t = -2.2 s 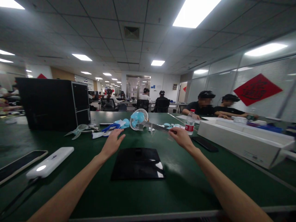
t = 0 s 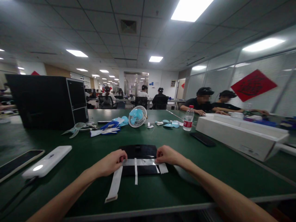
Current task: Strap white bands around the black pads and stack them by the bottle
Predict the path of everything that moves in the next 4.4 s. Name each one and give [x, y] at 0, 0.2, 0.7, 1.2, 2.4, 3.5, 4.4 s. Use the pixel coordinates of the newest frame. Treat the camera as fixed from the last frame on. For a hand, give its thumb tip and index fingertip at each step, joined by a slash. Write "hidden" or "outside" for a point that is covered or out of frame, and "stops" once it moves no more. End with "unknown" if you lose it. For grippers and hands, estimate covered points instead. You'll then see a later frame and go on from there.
black glossy pad: [138, 158] [138, 158] [138, 158] [138, 158] [138, 158] [138, 158] [151, 149]
white branched flat band: [136, 162] [136, 162] [135, 163] [136, 163] [135, 162] [136, 162] [146, 145]
left hand: [122, 163]/[127, 160] [123, 165]/[137, 161] [122, 166]/[138, 162] [122, 166]/[137, 163] [126, 164]/[136, 166] [122, 151]/[127, 156] [109, 142]/[110, 143]
right hand: [156, 161]/[158, 160] [156, 161]/[158, 160] [146, 170]/[134, 171] [144, 181]/[132, 177] [149, 172]/[141, 166] [152, 157]/[150, 156] [154, 139]/[154, 138]

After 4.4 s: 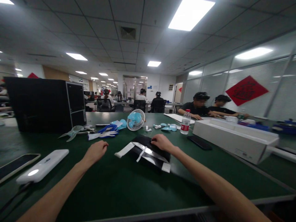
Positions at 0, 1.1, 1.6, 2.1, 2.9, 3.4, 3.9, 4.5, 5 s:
black glossy pad: [149, 153] [188, 147] [185, 147] [185, 147] [185, 147] [185, 147] [186, 147] [164, 140] [136, 162]
white branched flat band: [144, 149] [178, 144] [179, 144] [178, 143] [166, 128] [163, 135] stops
left hand: [107, 146]/[108, 146] [109, 149]/[110, 149] [110, 149]/[110, 149] [109, 149]/[110, 149] [110, 149]/[111, 149] [110, 149]/[111, 150] [112, 151]/[113, 151] [114, 148]/[115, 148] [122, 155]/[120, 146]
right hand: [152, 143]/[152, 142] [187, 141]/[192, 146] [187, 153]/[191, 153] [185, 148]/[190, 149] [170, 127]/[170, 128] [167, 133]/[169, 133] [187, 140]/[188, 139] [168, 131]/[168, 129] [138, 151]/[137, 149]

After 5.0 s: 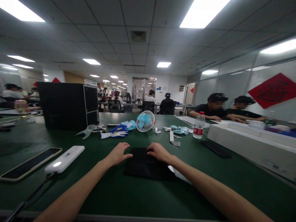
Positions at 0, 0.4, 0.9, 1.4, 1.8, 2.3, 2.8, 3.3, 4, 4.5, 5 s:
white branched flat band: [173, 138] [173, 138] [172, 136] [173, 133] [174, 130] [145, 132] [144, 148] [144, 164] [144, 166] stops
left hand: [133, 155]/[131, 146] [135, 162]/[134, 150] [134, 160]/[133, 149] [134, 159]/[133, 149] [133, 151]/[132, 144] [126, 132]/[128, 129] [131, 147]/[131, 150] [133, 162]/[129, 165] [132, 164]/[129, 166] [133, 167]/[145, 167] [132, 166]/[144, 167]
right hand: [148, 153]/[147, 150] [145, 152]/[144, 150] [172, 143]/[175, 141] unknown

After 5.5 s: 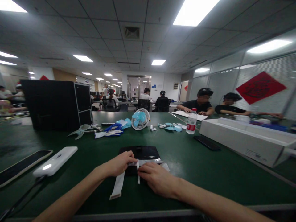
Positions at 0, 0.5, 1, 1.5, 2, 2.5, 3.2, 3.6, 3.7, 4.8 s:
black glossy pad: [140, 158] [140, 158] [140, 158] [140, 158] [140, 158] [140, 158] [141, 160] [174, 144] [182, 143] [194, 146]
white branched flat band: [138, 163] [138, 163] [139, 163] [139, 163] [139, 162] [139, 163] [139, 162] [168, 139] [176, 139] [184, 142]
left hand: [127, 164]/[138, 165] [127, 164]/[138, 164] [129, 164]/[139, 166] [129, 164]/[136, 168] [126, 165]/[128, 167] [128, 164]/[128, 166] [116, 146]/[115, 148] [117, 146]/[116, 148] stops
right hand: [146, 181]/[137, 176] [146, 185]/[138, 184] [140, 178]/[135, 171] [149, 168]/[145, 167] [159, 165]/[154, 166] [158, 161]/[155, 159] [141, 150]/[140, 148] [176, 135]/[177, 137] [184, 136]/[185, 138] [192, 148]/[199, 154]

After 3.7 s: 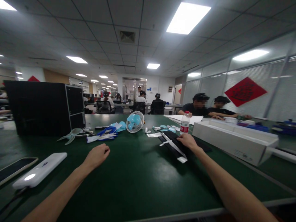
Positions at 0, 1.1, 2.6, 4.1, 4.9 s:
black glossy pad: [175, 146] [186, 148] [186, 148] [180, 133] [137, 169]
white branched flat band: [169, 141] [177, 144] [155, 134] [156, 138] [156, 138]
left hand: [110, 151]/[109, 153] [110, 152]/[110, 154] [111, 154]/[110, 156] [112, 156]/[112, 158] [118, 158]/[117, 151]
right hand: [177, 138]/[178, 140] [184, 150]/[192, 156] [160, 138]/[159, 138] [187, 126]/[189, 126] [137, 157]/[137, 155]

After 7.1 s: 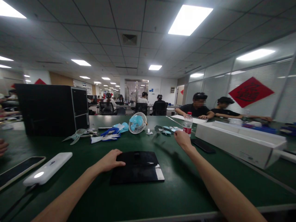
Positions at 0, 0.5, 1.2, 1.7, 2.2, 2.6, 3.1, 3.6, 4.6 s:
white branched flat band: [164, 132] [150, 127] [135, 149] [136, 169] stops
left hand: [125, 163]/[123, 153] [120, 145]/[119, 138] [122, 148]/[123, 149] [123, 168]/[121, 170] [122, 169]/[120, 170] [124, 170]/[137, 169] stops
right hand: [175, 133]/[175, 136] [166, 134]/[165, 136] [154, 149]/[158, 152] [156, 163]/[158, 167] [156, 165]/[156, 167] [155, 165]/[156, 167] [140, 177]/[135, 177] [140, 185]/[133, 180] [139, 192]/[132, 183]

